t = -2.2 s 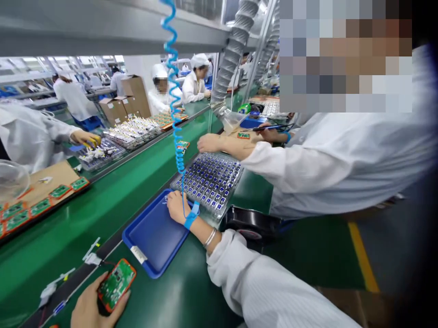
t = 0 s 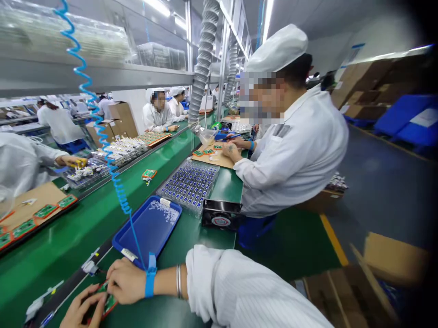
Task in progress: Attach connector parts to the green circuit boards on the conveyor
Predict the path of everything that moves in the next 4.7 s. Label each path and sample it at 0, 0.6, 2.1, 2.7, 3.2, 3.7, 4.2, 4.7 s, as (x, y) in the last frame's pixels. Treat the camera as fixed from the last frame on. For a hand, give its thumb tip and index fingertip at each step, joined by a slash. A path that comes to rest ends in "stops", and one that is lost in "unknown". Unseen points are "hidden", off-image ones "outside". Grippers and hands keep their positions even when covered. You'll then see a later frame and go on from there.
green circuit board with orange rim: (103, 302) (94, 307) (88, 296) (68, 317) outside outside outside outside
left hand: (107, 294)/(105, 294) (104, 291)/(106, 294) (120, 304)/(108, 283) (111, 295)/(106, 285) (107, 290)/(111, 288) (106, 294)/(110, 294) (106, 299)/(112, 302) (119, 307)/(107, 291)
right hand: (110, 289)/(113, 293) (112, 281)/(111, 289) (158, 208)/(159, 211) (137, 231)/(140, 234) (109, 281)/(111, 286) (112, 286)/(112, 292) (115, 291)/(115, 297) (112, 286)/(109, 295)

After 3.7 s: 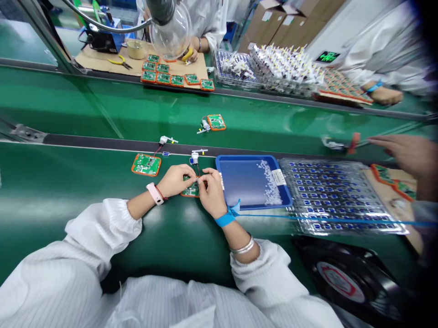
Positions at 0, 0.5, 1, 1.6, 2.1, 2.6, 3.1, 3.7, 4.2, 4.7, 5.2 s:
green circuit board with orange rim: (191, 187) (195, 189) (200, 188) (157, 94) (64, 120) stops
green circuit board with orange rim: (216, 122) (216, 122) (216, 122) (216, 122) (216, 122) (216, 122) (160, 105) (185, 196) (182, 208) (184, 207) (188, 204)
left hand: (195, 180)/(196, 183) (194, 184)/(196, 189) (197, 197)/(196, 179) (154, 107)/(138, 87) (170, 171)/(168, 155) (159, 130)/(151, 129) (161, 118)/(148, 109) (180, 206)/(181, 187) (187, 197)/(188, 200) (187, 195)/(187, 199) (192, 217)/(191, 195)
right hand: (201, 181)/(198, 184) (201, 186)/(199, 189) (205, 183)/(200, 186) (269, 166)/(266, 168) (265, 164)/(262, 166) (263, 165)/(261, 168) (264, 165)/(260, 168) (196, 190)/(194, 194) (192, 197)/(190, 201) (193, 197)/(191, 203) (264, 165)/(263, 168)

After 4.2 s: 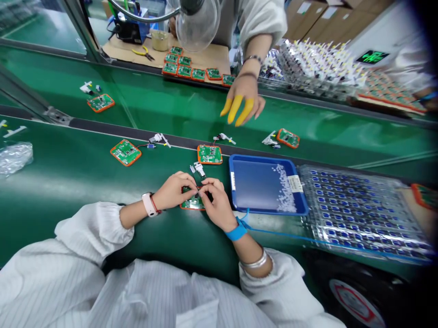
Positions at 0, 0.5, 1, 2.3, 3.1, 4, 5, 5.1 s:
green circuit board with orange rim: (193, 200) (195, 200) (199, 198) (195, 201) (192, 193) (117, 102) stops
green circuit board with orange rim: (288, 138) (288, 138) (288, 138) (288, 138) (288, 138) (203, 120) (178, 118) (177, 132)
left hand: (197, 192)/(197, 195) (197, 190)/(196, 193) (200, 212)/(200, 190) (197, 192)/(199, 196) (184, 200)/(192, 174) (209, 127)/(200, 110) (181, 128)/(201, 109) (175, 150)/(193, 154)
right hand: (201, 193)/(200, 196) (203, 193)/(200, 197) (282, 169)/(280, 173) (204, 193)/(203, 198) (283, 167)/(280, 171) (280, 167)/(276, 171) (242, 168)/(240, 170) (241, 169)/(239, 171)

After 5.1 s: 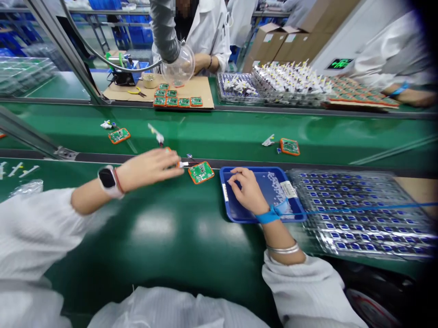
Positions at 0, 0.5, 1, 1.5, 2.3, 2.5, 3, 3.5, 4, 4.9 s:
green circuit board with orange rim: (201, 172) (201, 173) (203, 171) (180, 138) (153, 143) stops
green circuit board with orange rim: (167, 155) (170, 212) (170, 212) (170, 212) (192, 203) (194, 203) (194, 204) (194, 206) (190, 208) (189, 208)
left hand: (166, 171)/(182, 173) (193, 187)/(193, 175) (205, 182)/(201, 165) (184, 142)/(178, 126) (191, 216)/(195, 194) (191, 198)/(192, 197) (196, 195)/(196, 198) (195, 199)/(196, 201) (191, 196)/(191, 197) (189, 196)/(191, 196)
right hand: (230, 181)/(229, 183) (227, 183)/(227, 185) (228, 184)/(227, 187) (235, 184)/(235, 187) (200, 197)/(200, 200) (199, 196)/(199, 200) (199, 195)/(198, 199) (199, 198)/(198, 202) stops

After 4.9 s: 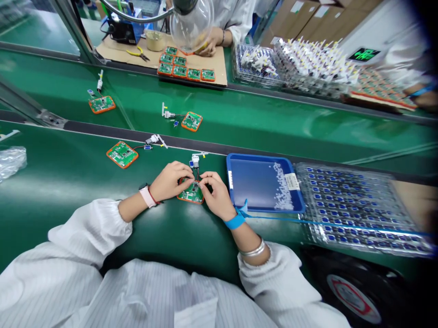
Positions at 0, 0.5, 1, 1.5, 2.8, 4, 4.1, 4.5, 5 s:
green circuit board with orange rim: (191, 191) (189, 195) (189, 194) (196, 192) (191, 194) (130, 100) stops
green circuit board with orange rim: (192, 121) (192, 121) (192, 121) (192, 121) (192, 121) (106, 106) (101, 105) (129, 128) (161, 155)
left hand: (193, 180)/(194, 180) (192, 188)/(194, 190) (192, 187)/(190, 187) (194, 204)/(197, 184) (193, 185)/(195, 188) (124, 111)/(107, 100) (119, 112)/(101, 102) unknown
right hand: (201, 184)/(199, 188) (197, 188)/(196, 192) (200, 185)/(198, 190) (284, 188)/(282, 191) (199, 184)/(198, 190) (253, 170)/(252, 171) (262, 169)/(261, 170) (290, 185)/(287, 187) (284, 183)/(282, 187)

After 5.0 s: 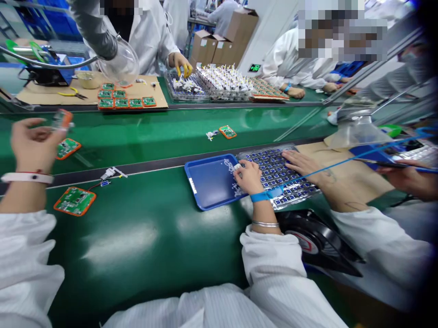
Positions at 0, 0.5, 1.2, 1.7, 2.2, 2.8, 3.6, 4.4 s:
green circuit board with orange rim: (119, 185) (165, 202) (165, 208) (166, 205) (166, 205) (166, 205) (165, 207) (116, 125)
right hand: (235, 174)/(235, 177) (216, 178)/(216, 182) (171, 197)/(171, 202) (223, 169)/(222, 173) (234, 171)/(233, 174) (216, 174)/(216, 178) (173, 197)/(172, 202) (233, 171)/(233, 174)

